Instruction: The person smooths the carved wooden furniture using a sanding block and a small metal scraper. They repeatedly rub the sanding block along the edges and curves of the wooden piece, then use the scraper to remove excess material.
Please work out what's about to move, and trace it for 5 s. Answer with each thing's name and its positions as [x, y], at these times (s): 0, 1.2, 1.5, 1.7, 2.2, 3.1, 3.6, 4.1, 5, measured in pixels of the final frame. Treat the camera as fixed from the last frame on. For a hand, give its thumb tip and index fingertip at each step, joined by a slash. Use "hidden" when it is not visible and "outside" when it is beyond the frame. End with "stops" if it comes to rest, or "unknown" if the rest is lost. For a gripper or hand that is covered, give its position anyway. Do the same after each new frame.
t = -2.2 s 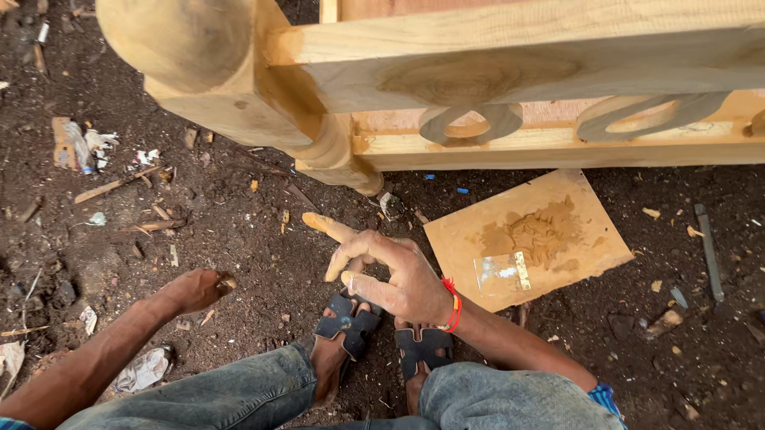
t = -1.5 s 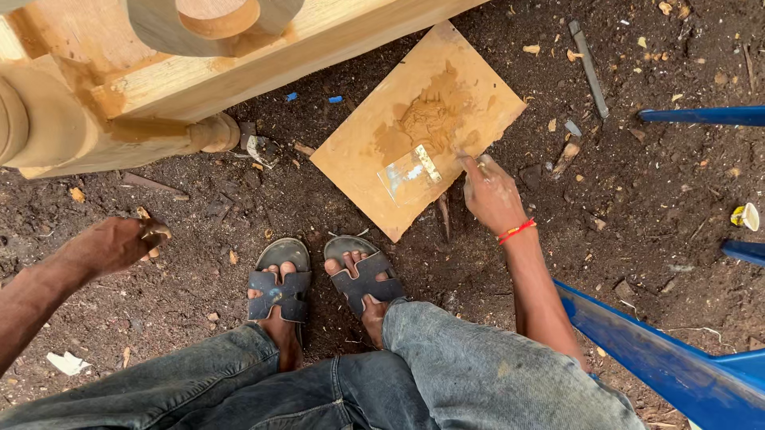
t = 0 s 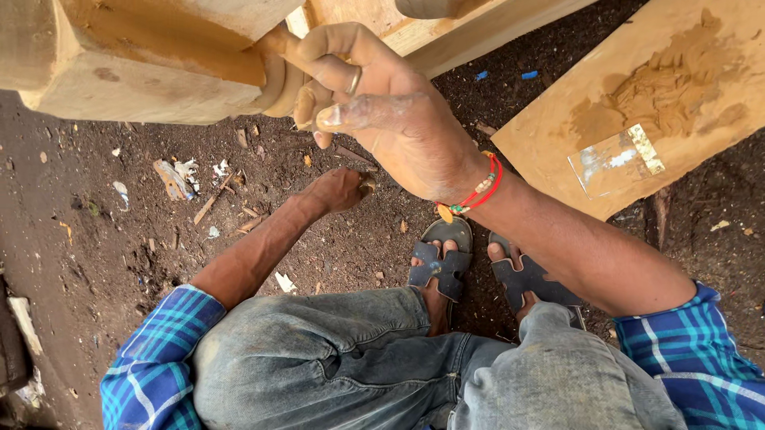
left hand: [366, 189]/[371, 181] [362, 175]/[358, 177] [367, 175]/[371, 175] [373, 175]/[379, 176] [377, 172]/[380, 171] [373, 167]/[381, 167] [379, 166]/[378, 170] [377, 167]/[379, 170] [377, 162]/[378, 163]
right hand: [335, 113]/[315, 59] [328, 122]/[316, 88] [359, 106]/[317, 71] [350, 105]/[297, 71] [346, 110]/[290, 83] [227, 59]/outside [342, 109]/[315, 98] [331, 99]/[297, 83] [399, 160]/[394, 134]

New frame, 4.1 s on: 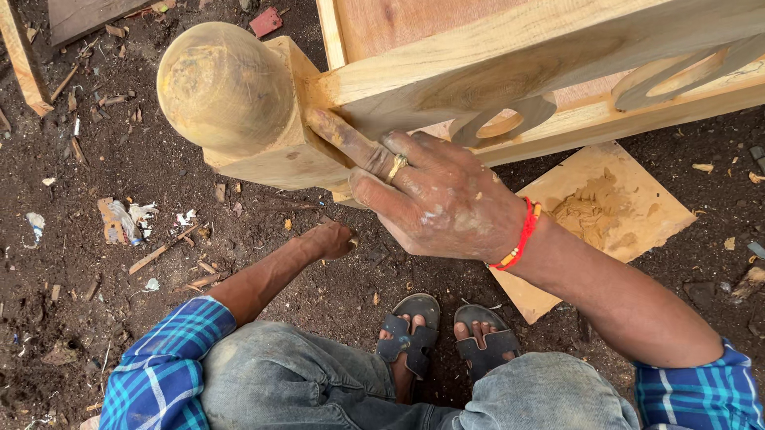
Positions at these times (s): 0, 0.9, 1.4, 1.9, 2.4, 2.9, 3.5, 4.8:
small putty-stained metal scraper: [561, 253] [561, 253] [561, 253] [561, 253] [561, 253] [581, 291] [364, 232] [313, 200]
left hand: [350, 242]/[349, 245] [352, 238]/[351, 239] [368, 245]/[362, 252] [400, 246]/[402, 246] [387, 245]/[387, 248] [420, 284]/[427, 292] [385, 249]/[408, 241] [339, 193]/[349, 181]
right hand: [389, 195]/[374, 183] [425, 243]/[421, 223] [580, 192]/[582, 169] [618, 189]/[619, 164] [637, 255]/[644, 243] [593, 300]/[599, 292] [424, 230]/[431, 202] [370, 177]/[370, 162]

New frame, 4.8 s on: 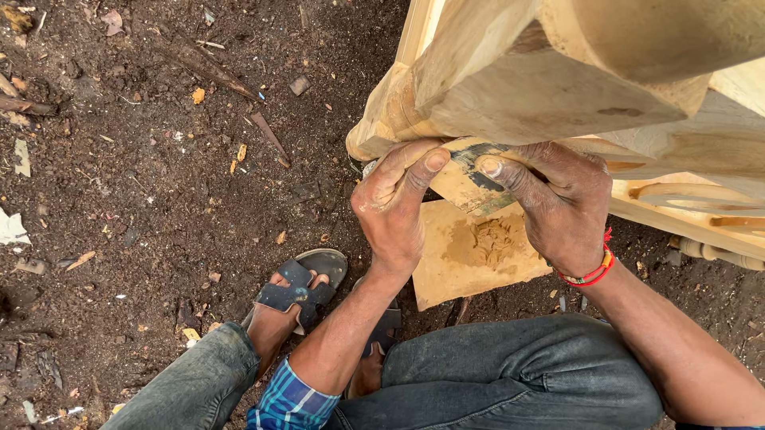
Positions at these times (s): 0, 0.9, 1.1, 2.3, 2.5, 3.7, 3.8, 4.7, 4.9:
small putty-stained metal scraper: [475, 177] [399, 170] [399, 166] [411, 179] [414, 177] [418, 169] [424, 166] [439, 182] [497, 202]
left hand: [438, 160]/[439, 147] [393, 138]/[396, 135] [390, 138]/[386, 137] [414, 141]/[408, 131] [423, 136]/[409, 125] [421, 148]/[421, 131] [423, 152]/[421, 131] [424, 155]/[428, 149] [469, 181]/[479, 176]
right hand: [491, 170]/[491, 151] [433, 164]/[423, 153] [441, 161]/[423, 152] [447, 171]/[432, 153] [455, 170]/[432, 145] [458, 157]/[454, 132] [457, 156]/[450, 137] [478, 182]/[490, 186] [544, 184]/[574, 163]

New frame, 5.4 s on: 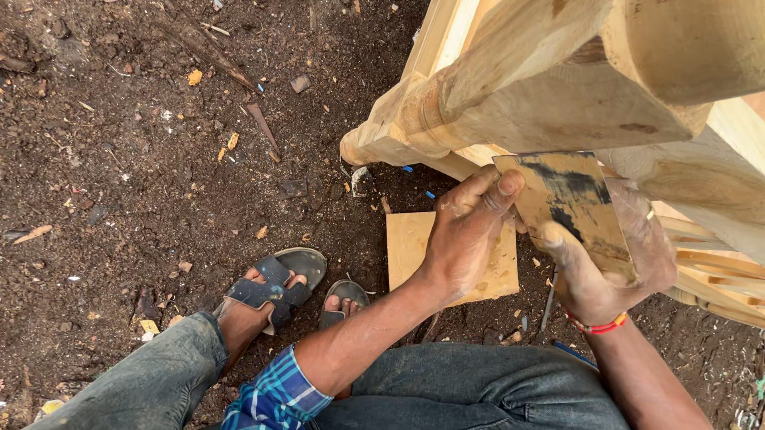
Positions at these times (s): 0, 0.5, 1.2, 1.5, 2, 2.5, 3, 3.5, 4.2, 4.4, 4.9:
small putty-stained metal scraper: [569, 209] [551, 196] [523, 187] [552, 211] [530, 205] [515, 199] [426, 193] [463, 203] [415, 175] [398, 176] [402, 179]
left hand: [508, 181]/[531, 186] [483, 169]/[516, 187] [467, 158]/[507, 170] [487, 179]/[522, 190] [471, 172]/[506, 181] [458, 184]/[492, 192] [391, 181]/[410, 180] [416, 197]/[432, 206] [379, 150]/[395, 153] [367, 154]/[374, 154] [360, 159]/[382, 163]
right hand: [542, 222]/[584, 190] [547, 205]/[594, 192] [539, 207]/[577, 185] [556, 221]/[585, 206] [523, 209]/[517, 209] [512, 216]/[535, 190] [437, 209]/[445, 193] [475, 184]/[467, 173] [432, 143]/[417, 142] [416, 148]/[401, 146] [414, 151]/[402, 154]

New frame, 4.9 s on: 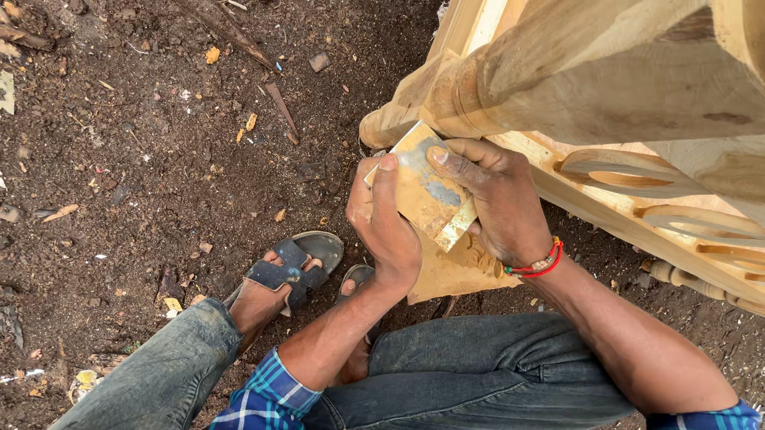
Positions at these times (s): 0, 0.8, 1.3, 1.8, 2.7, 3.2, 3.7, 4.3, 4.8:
small putty-stained metal scraper: [427, 185] [441, 201] [430, 207] [405, 176] [452, 187] [429, 179] [460, 195] [483, 189] [449, 188]
left hand: [383, 164]/[405, 167] [402, 179]/[418, 190] [427, 172]/[428, 183] [403, 152]/[394, 151] [451, 160]/[455, 163] [427, 152]/[434, 154] [454, 169]/[461, 167] [473, 169]/[477, 169] [450, 160]/[455, 161]
right hand: [440, 155]/[426, 157] [455, 177]/[442, 180] [445, 192]/[441, 184] [421, 169]/[418, 168] [472, 176]/[468, 165] [444, 167]/[440, 157] [479, 184]/[477, 172] [502, 185]/[502, 170] [469, 172]/[466, 161]

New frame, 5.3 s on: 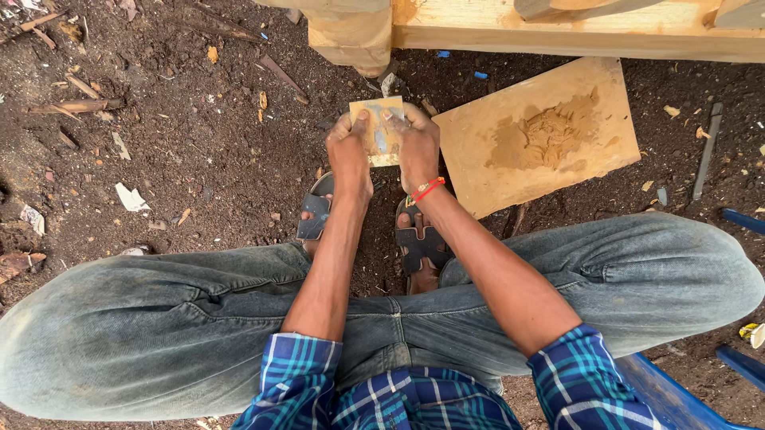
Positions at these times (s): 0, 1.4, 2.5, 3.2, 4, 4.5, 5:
small putty-stained metal scraper: [379, 131] [379, 105] [379, 111] [381, 115] [390, 110] [383, 122] [375, 111]
left hand: [364, 110]/[375, 108] [358, 93]/[371, 90] [360, 91]/[369, 83] [369, 101]/[372, 92] [374, 97]/[380, 89] [368, 110]/[376, 107] [358, 92]/[366, 90]
right hand: [389, 117]/[383, 108] [390, 95]/[385, 86] [392, 95]/[387, 82] [400, 99]/[400, 82] [409, 97]/[408, 76] [396, 115]/[392, 107] [386, 96]/[383, 84]

